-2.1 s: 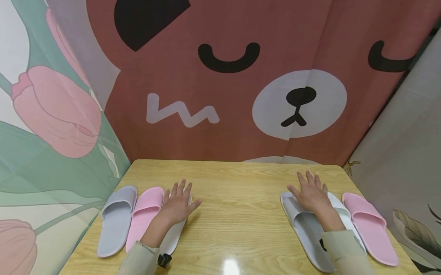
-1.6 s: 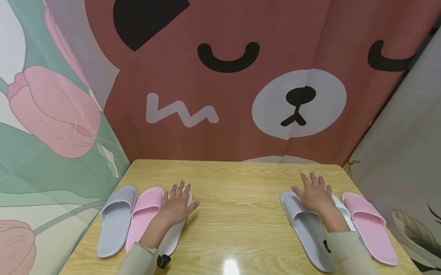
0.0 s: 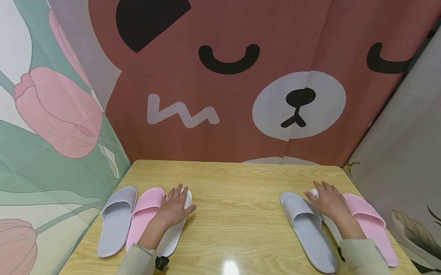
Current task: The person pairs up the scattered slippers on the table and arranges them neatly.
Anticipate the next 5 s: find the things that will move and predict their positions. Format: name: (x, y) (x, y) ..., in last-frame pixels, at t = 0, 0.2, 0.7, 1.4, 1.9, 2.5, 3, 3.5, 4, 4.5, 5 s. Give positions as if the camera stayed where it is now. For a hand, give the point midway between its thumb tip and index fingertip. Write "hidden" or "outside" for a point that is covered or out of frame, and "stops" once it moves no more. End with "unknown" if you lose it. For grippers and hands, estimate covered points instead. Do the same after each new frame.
right hand: (312, 188) (314, 189) (316, 191) (318, 193) (320, 195) (320, 196) (319, 196) (319, 196) (319, 197) (320, 197) (319, 194)

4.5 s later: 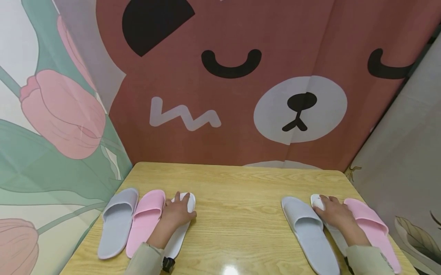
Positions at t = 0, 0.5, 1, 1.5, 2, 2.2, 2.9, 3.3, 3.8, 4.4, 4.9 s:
white slipper: (178, 225) (180, 224) (183, 221) (184, 218) (186, 215) (188, 213) (192, 209) (193, 208) (196, 206) (200, 202) (202, 200)
white slipper: (338, 228) (336, 224) (334, 217) (332, 213) (323, 207) (321, 205) (307, 198) (304, 196) (299, 195) (291, 192) (287, 192)
left hand: (192, 205) (192, 203) (195, 198) (197, 196) (199, 192) (201, 190) (205, 187) (205, 186) (207, 184) (211, 181) (214, 179)
right hand: (321, 201) (320, 198) (319, 192) (316, 188) (309, 183) (307, 181) (294, 176) (291, 174) (287, 173) (280, 171) (276, 170)

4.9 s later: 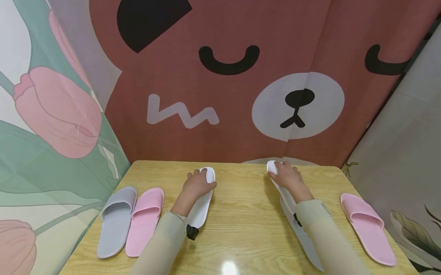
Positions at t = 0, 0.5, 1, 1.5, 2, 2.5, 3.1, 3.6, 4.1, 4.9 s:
white slipper: (201, 198) (204, 195) (209, 192) (211, 190) (214, 189) (217, 188) (220, 187) stops
white slipper: (285, 189) (280, 186) (275, 186) (269, 184) (266, 184) (263, 185) (259, 186) (253, 188) (251, 187) (249, 187)
left hand: (212, 177) (214, 173) (218, 171) (220, 171) (222, 169) (224, 168) (228, 168) stops
right hand: (274, 167) (270, 166) (266, 164) (261, 163) (259, 163) (257, 164) (253, 166) (249, 167) (246, 167) (244, 169)

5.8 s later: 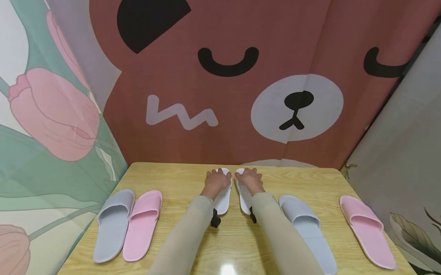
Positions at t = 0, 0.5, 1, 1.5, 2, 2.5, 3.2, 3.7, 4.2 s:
left hand: (226, 172) (226, 172) (226, 172) (227, 171) (227, 168) (226, 166) (220, 166) (217, 166) (213, 167)
right hand: (243, 174) (243, 173) (243, 173) (245, 172) (248, 170) (249, 167) (255, 164) (260, 163) (269, 163)

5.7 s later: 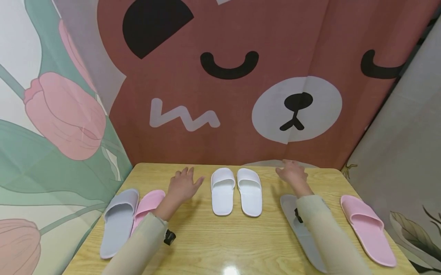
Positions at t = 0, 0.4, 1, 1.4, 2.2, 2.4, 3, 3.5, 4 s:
left hand: (199, 173) (195, 174) (192, 176) (189, 177) (183, 181) (182, 182) (176, 187) (170, 190) (169, 192)
right hand: (283, 165) (286, 167) (291, 169) (295, 171) (303, 174) (305, 175) (312, 180) (318, 184) (322, 186)

